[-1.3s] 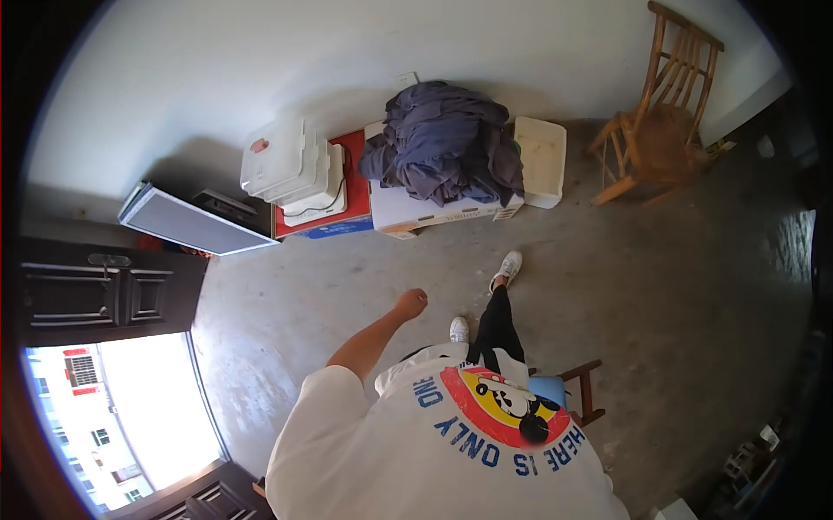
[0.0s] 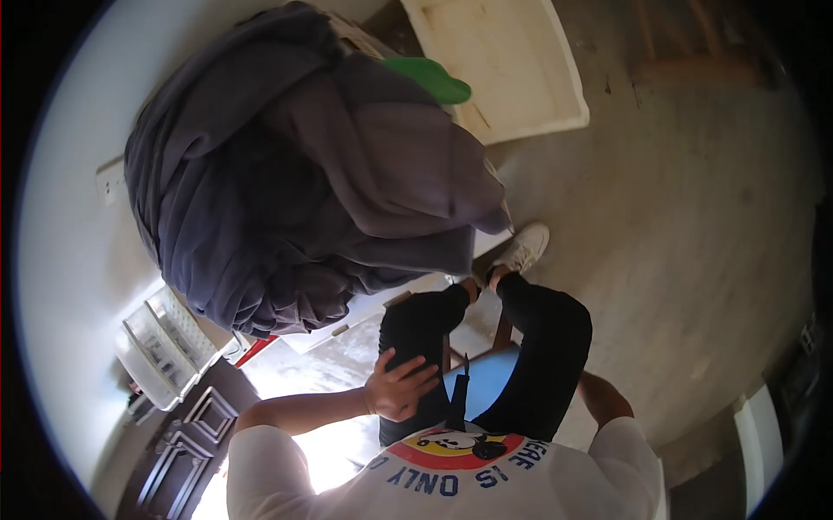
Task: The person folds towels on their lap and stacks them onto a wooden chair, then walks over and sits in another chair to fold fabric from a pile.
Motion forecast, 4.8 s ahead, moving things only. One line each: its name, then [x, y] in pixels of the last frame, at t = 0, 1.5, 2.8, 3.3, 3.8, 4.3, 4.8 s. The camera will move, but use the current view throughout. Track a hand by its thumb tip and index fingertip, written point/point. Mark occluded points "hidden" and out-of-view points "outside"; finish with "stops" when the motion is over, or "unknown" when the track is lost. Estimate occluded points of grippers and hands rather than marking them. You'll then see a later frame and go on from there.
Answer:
small wooden stool with blue seat: [479, 382] [489, 361] stops
left hand: [417, 400]/[434, 382] [333, 337]/[355, 295] [389, 317]/[397, 284] [445, 279]/[442, 255] [445, 270]/[444, 255] [446, 261]/[444, 245] [459, 258]/[455, 249]
right hand: [553, 372]/[552, 360] [474, 249]/[457, 230] [481, 204]/[473, 183] [489, 236]/[470, 208] [488, 236]/[467, 212] [482, 247]/[469, 225] [503, 274]/[500, 256]

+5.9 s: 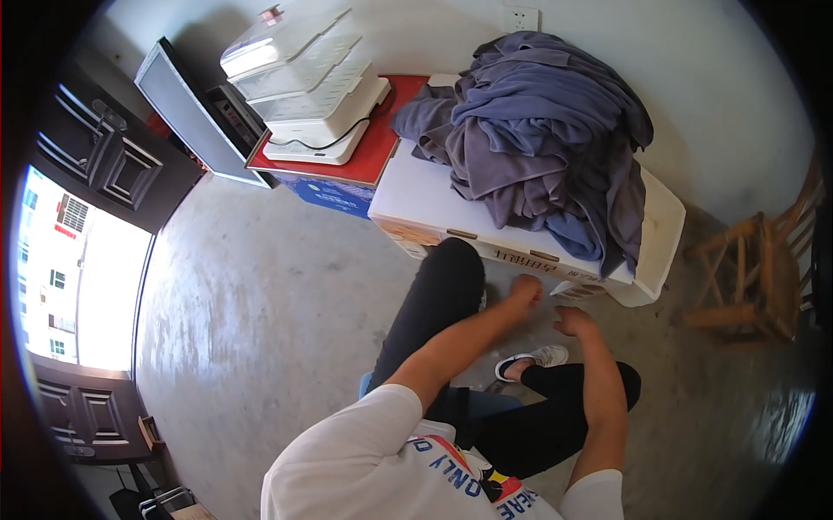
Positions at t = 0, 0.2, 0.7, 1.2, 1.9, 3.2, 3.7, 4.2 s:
left hand: [540, 280]/[538, 279] [469, 259]/[474, 260] [441, 243]/[441, 238] [441, 244]/[439, 237] [448, 260]/[452, 262] [510, 282]/[512, 284] [435, 281]/[432, 253] [441, 290]/[436, 265]
right hand: [552, 326]/[557, 312] [550, 329]/[555, 313] [554, 337]/[558, 321] [558, 341]/[561, 324] [560, 344]/[563, 336] [560, 308]/[566, 296] [588, 320]/[593, 317] [584, 316]/[589, 319]

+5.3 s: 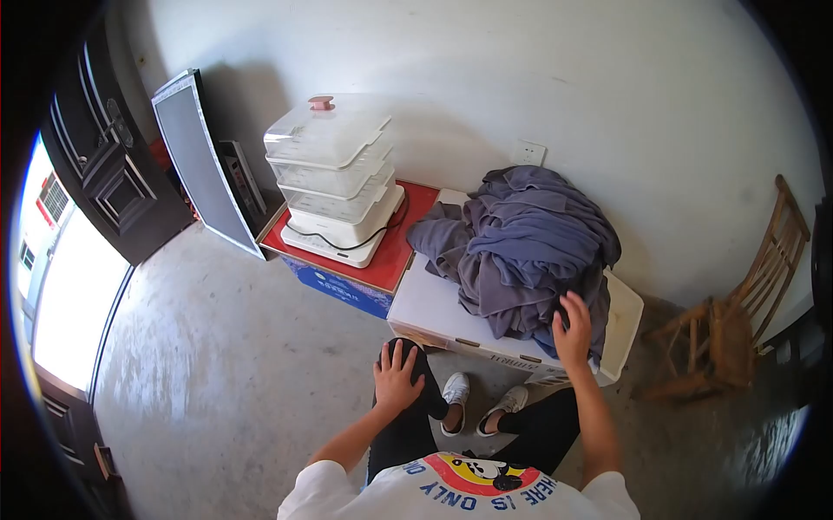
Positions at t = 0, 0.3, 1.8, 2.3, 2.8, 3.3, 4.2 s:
gray-purple towel: hidden hidden [535, 272] [568, 319] [558, 353] [575, 352] [538, 318]
left hand: [421, 378]/[416, 349] [420, 377]/[414, 349] [454, 377]/[446, 353] [519, 367]/[532, 368] [510, 298]/[528, 280] [526, 396]/[524, 391] [484, 320]/[476, 313]
right hand: [559, 314]/[565, 300] [562, 229]/[566, 214] [499, 379]/[498, 335] [490, 451]/[495, 463] [480, 462]/[492, 459] [507, 445]/[505, 440] [584, 369]/[590, 363]

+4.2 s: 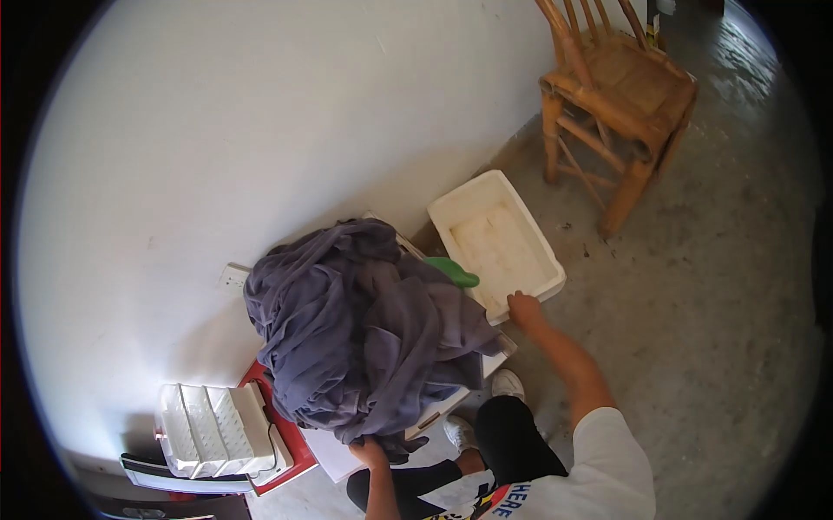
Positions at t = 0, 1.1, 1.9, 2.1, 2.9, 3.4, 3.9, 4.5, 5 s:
white plastic tub: [496, 244] [600, 385] [595, 406] stops
gray-purple towel: [410, 357] [396, 423] [388, 490] [394, 486] [305, 491] [379, 461] [379, 469] [372, 473] [312, 450]
left hand: [364, 431]/[357, 429] [352, 482]/[365, 468] outside/[405, 519] outside [259, 516]/[250, 512] [335, 512]/[333, 501] outside/[334, 511] [326, 519]/[325, 518] [225, 469]/[230, 465]
right hand: [516, 313]/[515, 303] [625, 413]/[625, 396] [432, 483]/[425, 479] [393, 480]/[376, 476] [420, 361]/[396, 350] [524, 390]/[513, 384] [539, 397]/[533, 386] [529, 392]/[522, 383] [406, 276]/[398, 272]

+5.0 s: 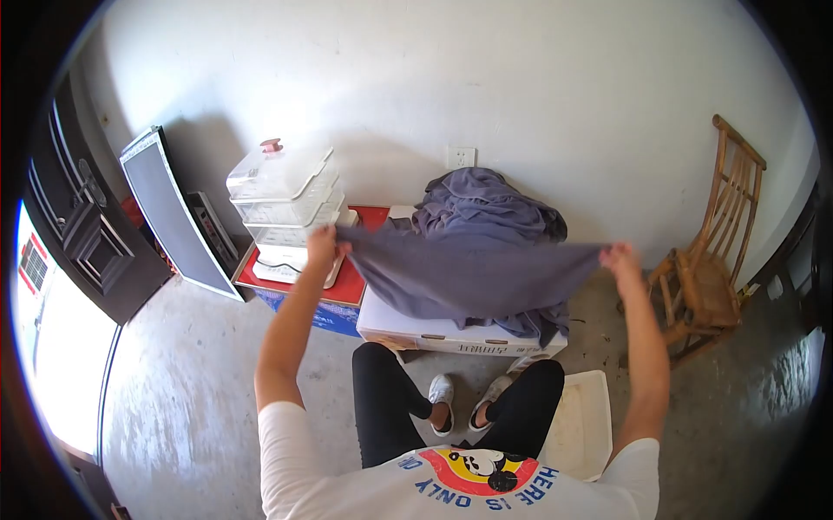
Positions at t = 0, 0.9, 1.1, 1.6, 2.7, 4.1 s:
gray-purple towel: [471, 274] [488, 265] [492, 267] [507, 278] [493, 289] [480, 313]
left hand: [332, 223]/[339, 226] [344, 307]/[348, 304] [325, 305]/[329, 303] [444, 336]/[450, 329] [469, 399]/[483, 383] [479, 365]/[478, 357]
right hand: [614, 248]/[612, 244] [587, 338]/[587, 332] [607, 335]/[607, 328] [549, 338]/[551, 337] [473, 403]/[476, 396] [496, 365]/[499, 359]

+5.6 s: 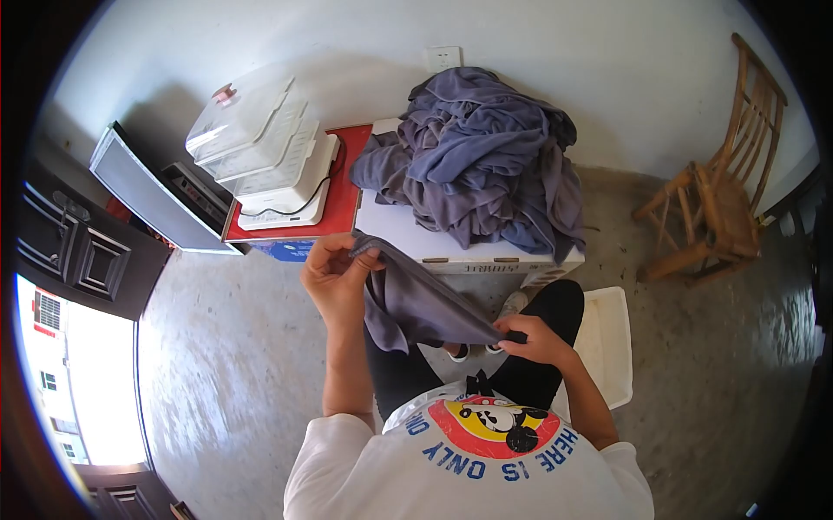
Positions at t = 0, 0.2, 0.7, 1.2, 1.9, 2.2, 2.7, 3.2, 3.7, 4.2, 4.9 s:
gray-purple towel: [416, 299] [438, 280] [476, 262] [469, 264] [489, 250] [488, 267] [488, 277] [483, 283] [476, 300] [487, 295] [499, 297]
left hand: [372, 244]/[357, 242] [361, 240]/[347, 236] [383, 245]/[368, 243] [377, 218]/[371, 217] [418, 208]/[419, 211] [485, 271]/[483, 261] [482, 277]/[482, 267] [484, 290]/[487, 269] [470, 288]/[479, 274] [475, 284]/[482, 269] [487, 317]/[484, 288]
right hand: [504, 344]/[506, 335] [544, 305]/[552, 297] [603, 252]/[613, 247] [587, 257]/[587, 252] [571, 225]/[568, 228] [492, 275]/[492, 269] [494, 285]/[495, 277] [506, 296]/[501, 275] [479, 307]/[498, 277] [494, 292]/[509, 264] [515, 288]/[509, 267]

